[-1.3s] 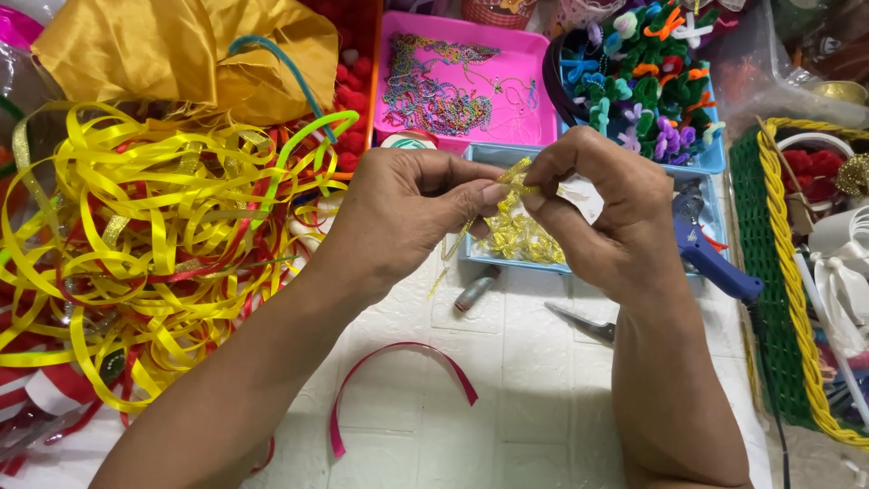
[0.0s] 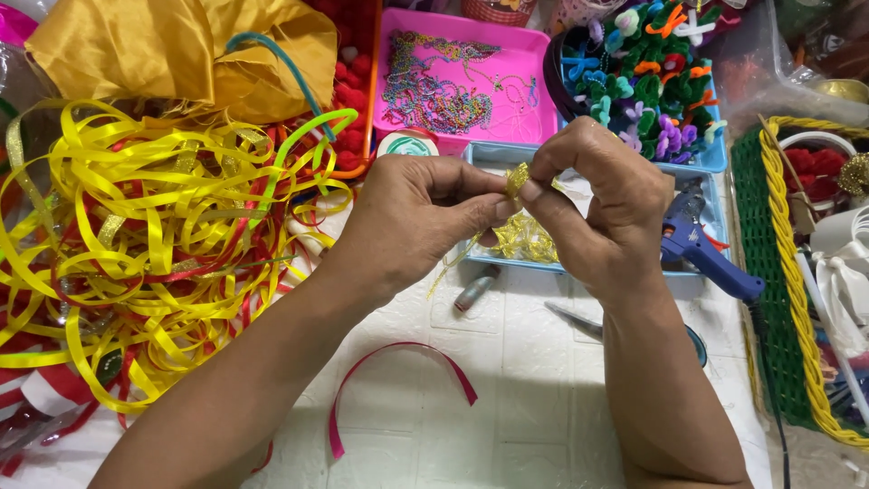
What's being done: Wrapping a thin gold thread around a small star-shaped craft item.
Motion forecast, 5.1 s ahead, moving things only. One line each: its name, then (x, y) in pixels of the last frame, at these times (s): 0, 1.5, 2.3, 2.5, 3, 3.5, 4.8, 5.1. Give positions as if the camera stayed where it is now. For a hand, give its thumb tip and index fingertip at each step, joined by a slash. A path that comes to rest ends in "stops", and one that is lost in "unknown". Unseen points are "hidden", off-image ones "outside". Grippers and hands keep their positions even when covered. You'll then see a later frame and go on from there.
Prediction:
small gold glitter star ornament: (517, 179) (507, 150) (514, 164) (512, 157) (509, 155) (511, 159) (504, 181) (509, 181)
thin gold thread: (459, 253) (458, 232) (458, 232) (469, 229) (470, 224) hidden hidden hidden
left hand: (515, 203)/(517, 189) (505, 178)/(508, 166) (506, 187)/(510, 165) (504, 184)/(512, 170) (502, 180)/(509, 172) (506, 182)/(511, 177) (495, 193)/(501, 188) (496, 193)/(503, 193)
right hand: (524, 179)/(536, 183) (527, 165)/(522, 174) (534, 166)/(538, 166) (537, 167)/(539, 166) (531, 161)/(533, 162) (533, 154)/(533, 158) (540, 169)/(518, 181) (537, 166)/(524, 177)

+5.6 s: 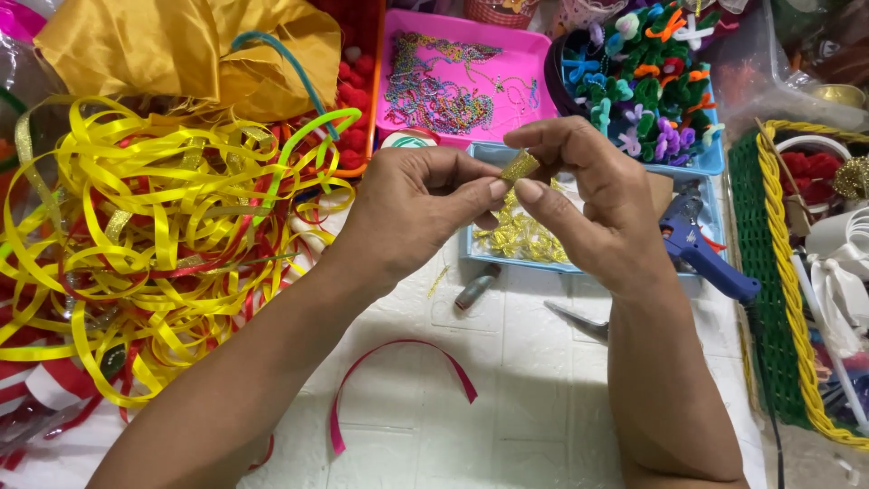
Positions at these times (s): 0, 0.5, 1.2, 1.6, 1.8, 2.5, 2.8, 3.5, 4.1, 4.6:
small gold glitter star ornament: (519, 167) (520, 194) (514, 241) (514, 260) (515, 252) (519, 250) (529, 247) (534, 243) (534, 247) (525, 249)
thin gold thread: hidden (489, 215) hidden hidden hidden hidden (503, 278) hidden hidden hidden
left hand: (504, 187)/(509, 182) (494, 170)/(523, 178) (502, 256)/(504, 258) (508, 278)/(507, 281) (506, 271)/(505, 280) (505, 271)/(507, 283) (497, 257)/(511, 254) (514, 285)/(513, 260) (507, 276)/(500, 269) (508, 281)/(500, 277)
right hand: (521, 180)/(512, 141) (533, 171)/(546, 181) (549, 223)/(529, 209) (528, 246)/(535, 257) (553, 234)/(543, 220) (509, 248)/(514, 257) (534, 235)/(540, 240) (536, 232)/(548, 241) (538, 235)/(540, 236) (531, 236)/(542, 243)

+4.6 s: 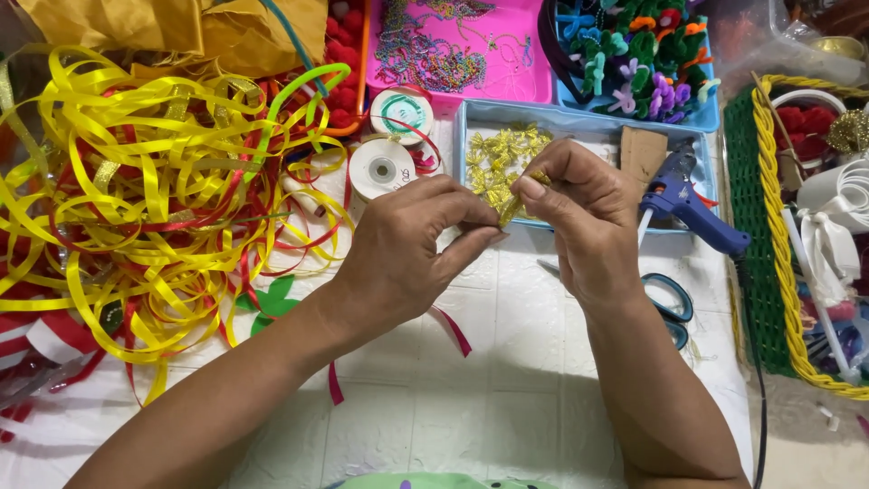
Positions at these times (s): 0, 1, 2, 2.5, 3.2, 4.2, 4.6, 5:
small gold glitter star ornament: (516, 197) (511, 199) (474, 179) (469, 174) (468, 181) (463, 186) (465, 185) (458, 186)
left hand: (500, 229)/(492, 225) (498, 232)/(522, 227) (476, 190)/(472, 182) (474, 186)/(467, 177) (473, 196)/(484, 186) (465, 180)/(473, 168) (463, 179)/(481, 171) (461, 175)/(466, 163)
right hand: (522, 184)/(533, 192) (509, 206)/(519, 221) (476, 203)/(475, 204) (464, 212)/(459, 216) (468, 217)/(456, 214) (468, 207)/(443, 180) (478, 193)/(449, 199) (465, 200)/(451, 224)

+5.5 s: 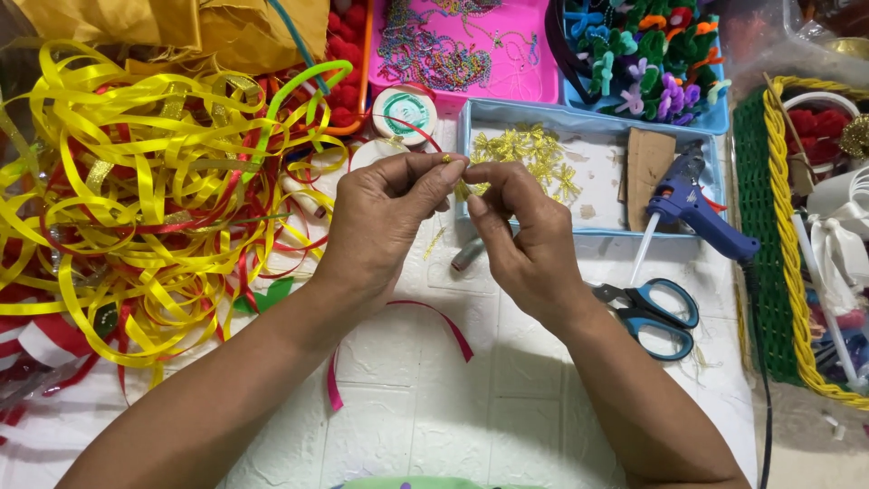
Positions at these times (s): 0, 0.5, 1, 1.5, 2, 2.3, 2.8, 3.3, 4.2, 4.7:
small gold glitter star ornament: (455, 178) (459, 186) (463, 186) (464, 191) (464, 191) (463, 192) (465, 190) (468, 187) (461, 188) (472, 190)
left hand: (461, 167)/(461, 167) (458, 170)/(456, 172) (462, 174)/(467, 161) (464, 177)/(469, 164) (470, 174)/(471, 169) (472, 173)/(471, 169) (471, 174)/(471, 169) (473, 175)/(473, 170) (463, 177)/(463, 180) (468, 175)/(462, 148)
right hand: (475, 200)/(467, 182) (474, 207)/(470, 206) (486, 198)/(467, 188) (480, 200)/(465, 219) (473, 201)/(452, 223) (474, 201)/(451, 221) (471, 203)/(451, 225) (477, 197)/(465, 223) (479, 199)/(465, 217) (484, 194)/(472, 224)

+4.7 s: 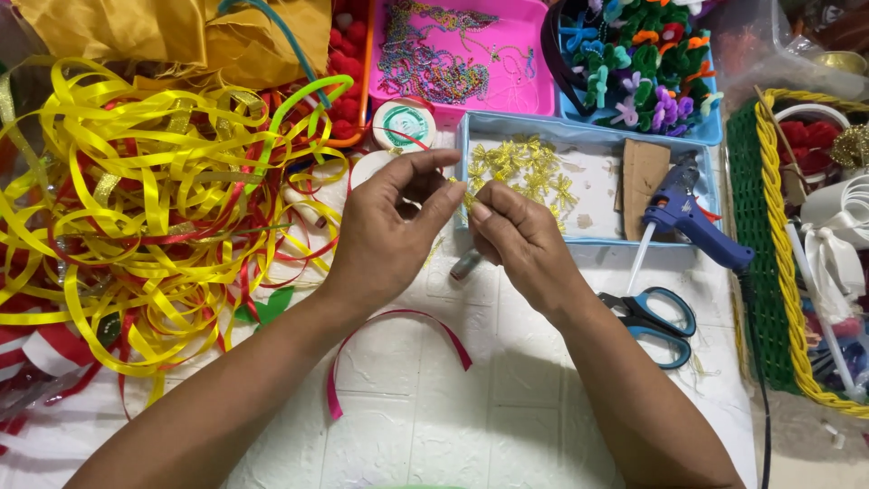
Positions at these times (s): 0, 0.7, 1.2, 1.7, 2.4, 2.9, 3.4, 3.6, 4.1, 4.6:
small gold glitter star ornament: (467, 198) (478, 187) (507, 230) (480, 199) (484, 206) (499, 212) (492, 215) (491, 216) (495, 225) (494, 231)
thin gold thread: hidden hidden (490, 257) (502, 243) (475, 281) (522, 242) (488, 266) (464, 275) (479, 283) (479, 284)
left hand: (463, 184)/(457, 157) (458, 203)/(477, 184) (488, 230)/(509, 212) (467, 215)/(483, 202) (482, 212)/(498, 212) (487, 226)/(501, 229) (489, 226)/(503, 223) (485, 232)/(505, 225) (491, 236)/(506, 231) (493, 242)/(510, 237)
right hand: (479, 203)/(467, 232) (476, 210)/(480, 234) (543, 238)/(519, 256) (496, 214)/(496, 221) (488, 217)/(503, 215) (524, 196)/(504, 191) (511, 203)/(494, 205) (507, 204)/(494, 209) (510, 205)/(501, 219) (508, 211)/(496, 228)

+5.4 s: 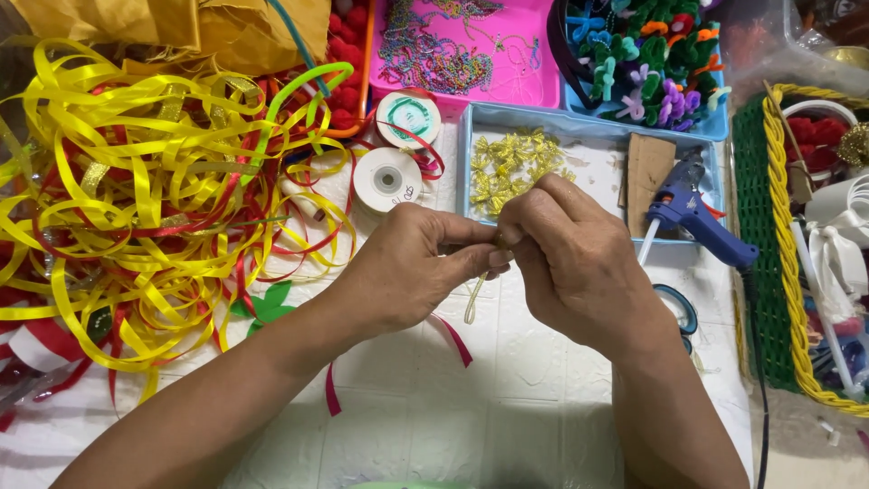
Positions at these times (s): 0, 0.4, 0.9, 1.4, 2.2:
small gold glitter star ornament: (501, 240) (500, 203) (472, 182) (458, 252) (474, 215)
thin gold thread: (475, 295) (473, 277) (485, 281) (493, 270) (506, 252)
left hand: (508, 256)/(516, 259) (497, 227)/(504, 203) (483, 201)/(488, 188) (490, 267)/(492, 246) (498, 226)/(496, 215)
right hand: (519, 219)/(514, 238) (529, 198)/(513, 193) (485, 215)/(472, 229) (482, 268)/(482, 287) (520, 272)/(502, 285)

